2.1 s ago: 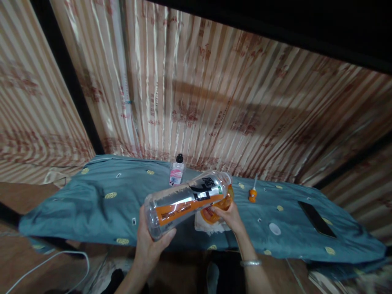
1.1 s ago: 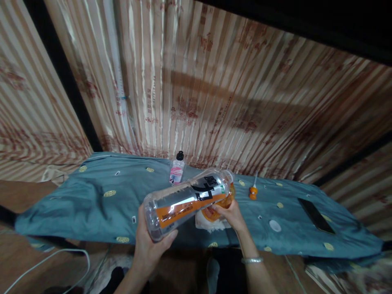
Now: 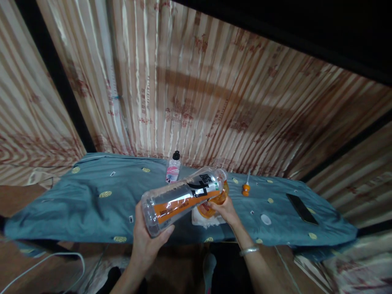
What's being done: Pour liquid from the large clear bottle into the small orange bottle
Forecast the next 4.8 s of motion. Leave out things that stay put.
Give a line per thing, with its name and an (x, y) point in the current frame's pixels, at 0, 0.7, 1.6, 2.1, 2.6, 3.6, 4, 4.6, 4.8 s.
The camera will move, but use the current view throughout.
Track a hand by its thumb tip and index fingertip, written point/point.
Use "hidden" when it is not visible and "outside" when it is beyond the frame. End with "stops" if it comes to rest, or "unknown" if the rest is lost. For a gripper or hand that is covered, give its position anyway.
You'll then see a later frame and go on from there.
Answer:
left hand: (169, 222)/(151, 198) (168, 222)/(151, 201) (170, 224)/(156, 209) (167, 222)/(152, 201) (170, 219)/(151, 199) stops

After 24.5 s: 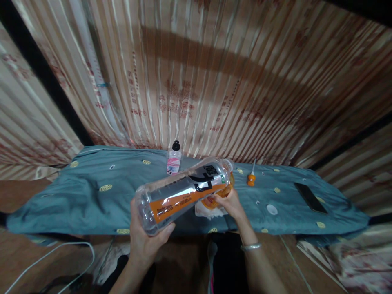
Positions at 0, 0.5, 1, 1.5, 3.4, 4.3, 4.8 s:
left hand: (172, 216)/(151, 194) (172, 217)/(150, 195) (172, 217)/(150, 194) (171, 216)/(149, 193) (164, 214)/(152, 200) (165, 218)/(158, 207) (168, 215)/(156, 208)
right hand: (209, 193)/(214, 185) (209, 193)/(214, 185) (209, 194)/(214, 185) (209, 193)/(214, 184) (231, 182)/(219, 176) (230, 192)/(228, 185) (235, 188)/(234, 185)

